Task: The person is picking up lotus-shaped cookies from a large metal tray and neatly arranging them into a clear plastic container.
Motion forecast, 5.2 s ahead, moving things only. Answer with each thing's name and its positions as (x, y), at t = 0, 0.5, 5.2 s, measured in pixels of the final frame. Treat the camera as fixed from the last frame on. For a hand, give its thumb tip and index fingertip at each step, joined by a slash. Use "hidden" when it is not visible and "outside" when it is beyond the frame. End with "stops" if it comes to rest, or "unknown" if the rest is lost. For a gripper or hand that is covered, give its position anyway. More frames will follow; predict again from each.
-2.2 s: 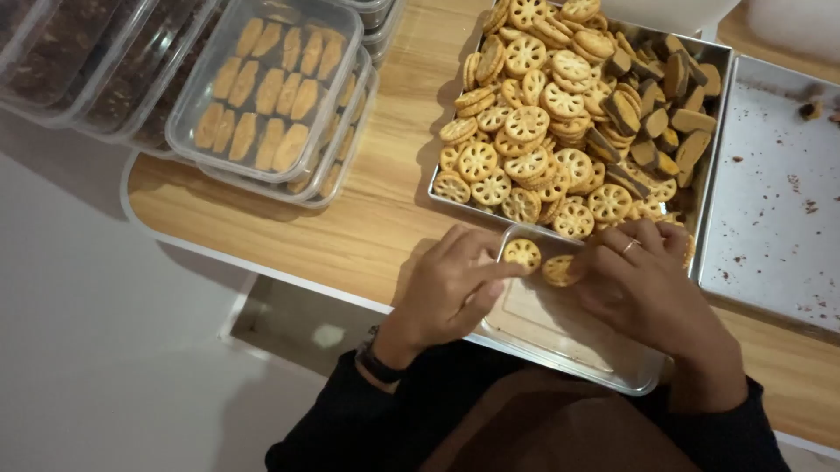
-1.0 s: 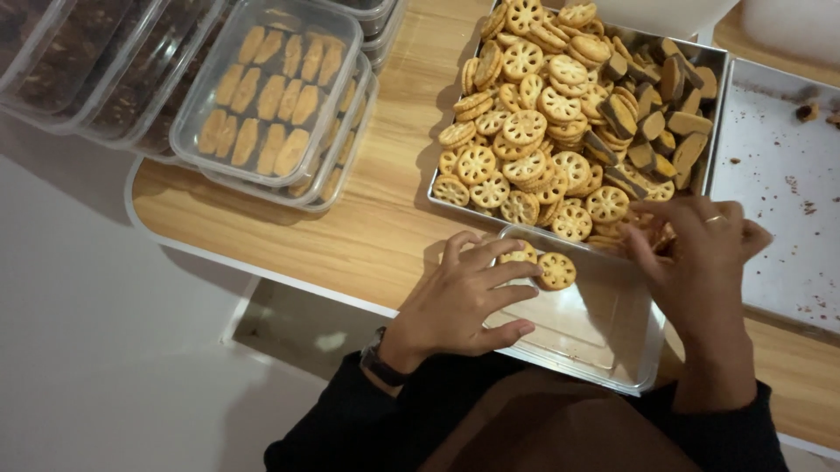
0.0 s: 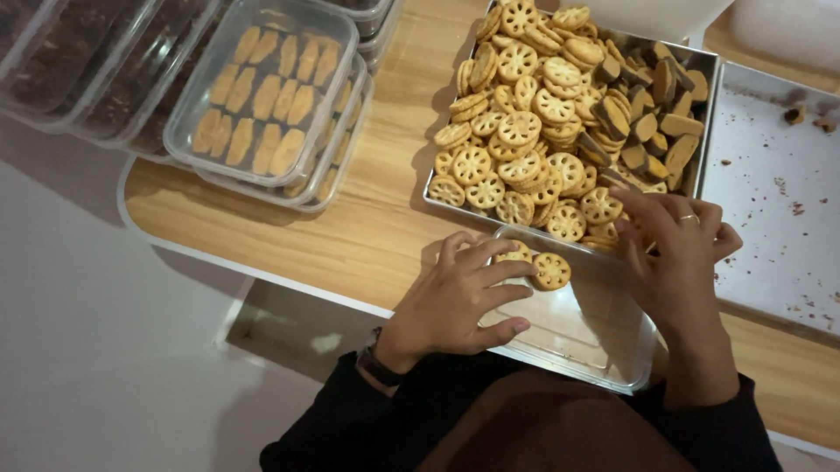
left hand: (528, 324)/(528, 298) (527, 325)/(531, 300) (513, 284)/(531, 279)
right hand: (621, 227)/(614, 193) (637, 225)/(605, 204) (823, 240)/(833, 223)

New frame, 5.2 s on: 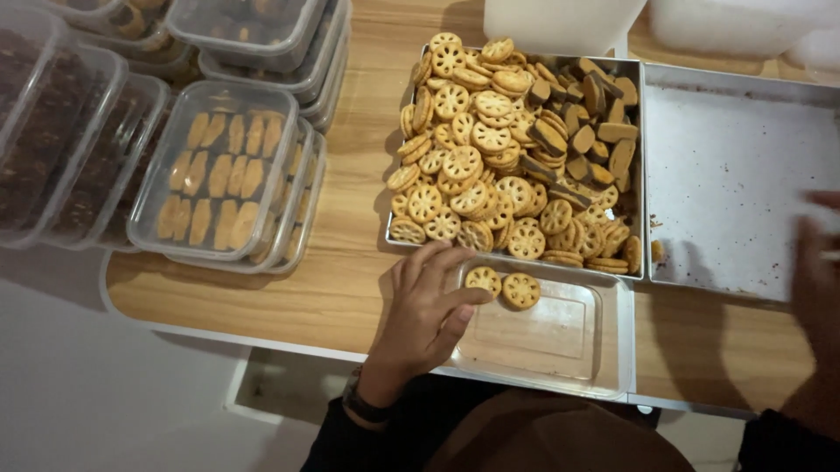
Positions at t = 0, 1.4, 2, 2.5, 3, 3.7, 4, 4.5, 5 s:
round lotus-shaped cookie: hidden (579, 236) (489, 329) (478, 322) (471, 320) stops
round lotus-shaped cookie: hidden hidden (550, 261) (550, 261) (550, 261) (554, 257) (556, 256) (565, 252) (529, 315)
left hand: (471, 310)/(492, 300) (483, 336)/(504, 305) (451, 298)/(481, 290) (454, 296)/(482, 291) (456, 299)/(479, 298) (481, 334)/(483, 335) (499, 359)/(505, 342) (503, 362)/(495, 344) (501, 366)/(505, 341)
right hand: (763, 216)/(768, 199) (608, 239)/(610, 222) (513, 347)/(501, 320) (516, 337)/(501, 327) (505, 352)/(492, 339) (539, 307)/(526, 293) (570, 268)/(569, 242) (587, 260)/(588, 244) (564, 321)/(547, 302)

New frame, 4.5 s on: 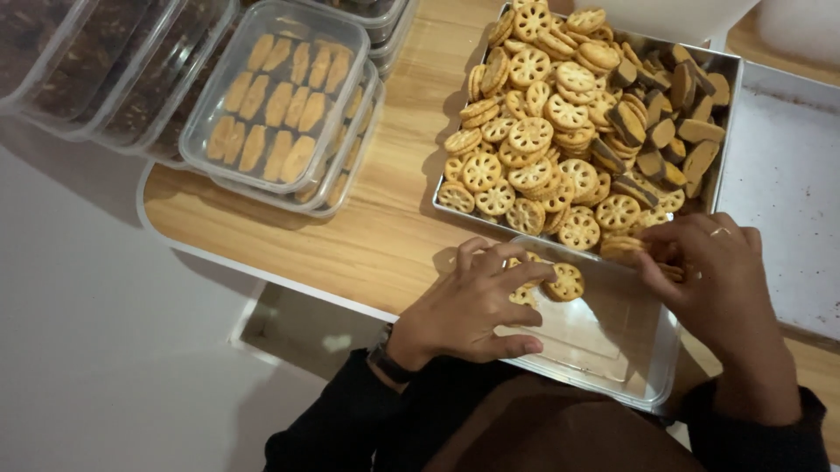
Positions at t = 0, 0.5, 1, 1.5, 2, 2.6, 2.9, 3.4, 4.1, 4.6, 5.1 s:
round lotus-shaped cookie: (625, 248) (581, 304) (562, 325) (560, 322) (554, 319) stops
left hand: (542, 347)/(529, 329) (539, 351)/(539, 327) (543, 353)/(537, 332) (542, 348)/(537, 339) (543, 345)/(533, 331) (551, 374)/(560, 335) (555, 367)/(557, 338) (554, 359)/(560, 337) stops
right hand: (638, 262)/(644, 245) (605, 318)/(592, 296) (581, 347)/(578, 332) (579, 344)/(581, 332) (572, 340)/(584, 329) (636, 264)/(643, 250) (641, 248)/(663, 222) (631, 245)/(643, 225) (626, 241)/(630, 205) (623, 232)/(625, 210) (630, 244)/(625, 212)

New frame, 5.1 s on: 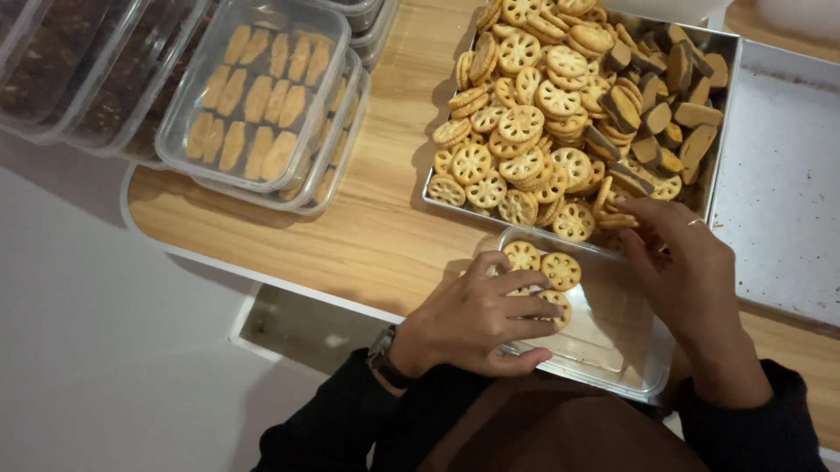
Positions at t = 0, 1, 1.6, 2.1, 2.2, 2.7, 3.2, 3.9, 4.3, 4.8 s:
round lotus-shaped cookie: hidden hidden (630, 225) (610, 277) (600, 289) stops
right hand: (627, 233)/(621, 201) (628, 220)/(637, 194) (620, 242)/(642, 219) (612, 300)/(618, 270) (603, 316)/(609, 285) (606, 309)/(596, 274) (608, 330)/(602, 290) (611, 327)/(608, 284) (613, 316)/(604, 288) (624, 306)/(618, 270)

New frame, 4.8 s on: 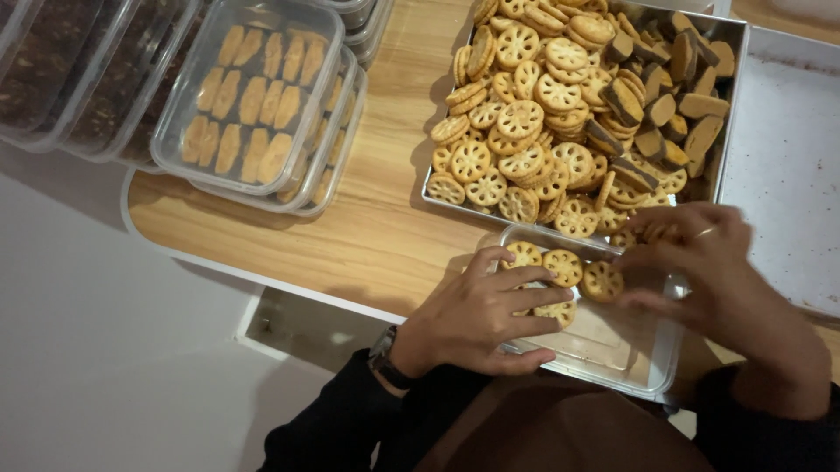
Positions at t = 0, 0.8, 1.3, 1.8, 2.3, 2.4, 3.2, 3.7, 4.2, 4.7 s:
round lotus-shaped cookie: hidden (662, 229) (669, 231) (673, 231) (623, 298) (613, 311) (598, 324) (592, 326) (594, 321) (584, 323)
left hand: (554, 353)/(555, 329) (553, 355)/(554, 329) (555, 352)/(553, 329) (553, 352)/(552, 329) (553, 351)/(556, 327) (554, 350)/(558, 325) (555, 350)/(557, 326) (551, 349)/(545, 325) (552, 350)/(552, 325) (548, 345)/(562, 308)
right hand: (628, 304)/(621, 267) (670, 241)/(665, 212) (679, 244)/(667, 227) (694, 231)/(698, 214) (643, 299)/(623, 276) (630, 312)/(610, 290) (614, 329)/(592, 303) (618, 369)/(600, 346) (616, 358)/(603, 340) (644, 265)/(644, 240)

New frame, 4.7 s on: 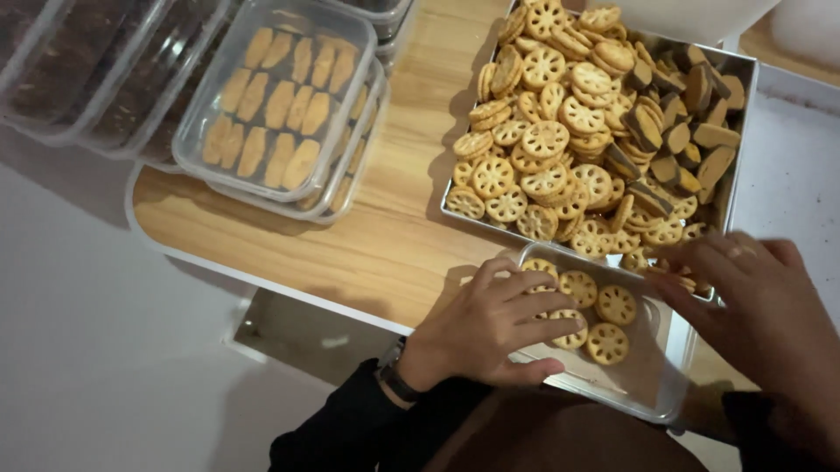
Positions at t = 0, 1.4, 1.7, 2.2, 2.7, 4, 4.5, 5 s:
round lotus-shaped cookie: (592, 184) (599, 164) (604, 174) (613, 172) (629, 166) (530, 336) (522, 336) (522, 335)
left hand: (567, 363)/(581, 326) (552, 340)/(572, 319) (552, 338)/(572, 317) (545, 343)/(571, 314) (538, 340)/(569, 310) (522, 296)/(534, 298) (523, 298)/(537, 297) (526, 317)/(549, 306)
right hand: (654, 285)/(655, 261) (604, 179)/(614, 175) (603, 199)/(620, 186) (608, 197)/(622, 170) (638, 181)/(646, 166) (544, 359)/(536, 331) (537, 348)/(522, 320) (554, 341)/(544, 335)

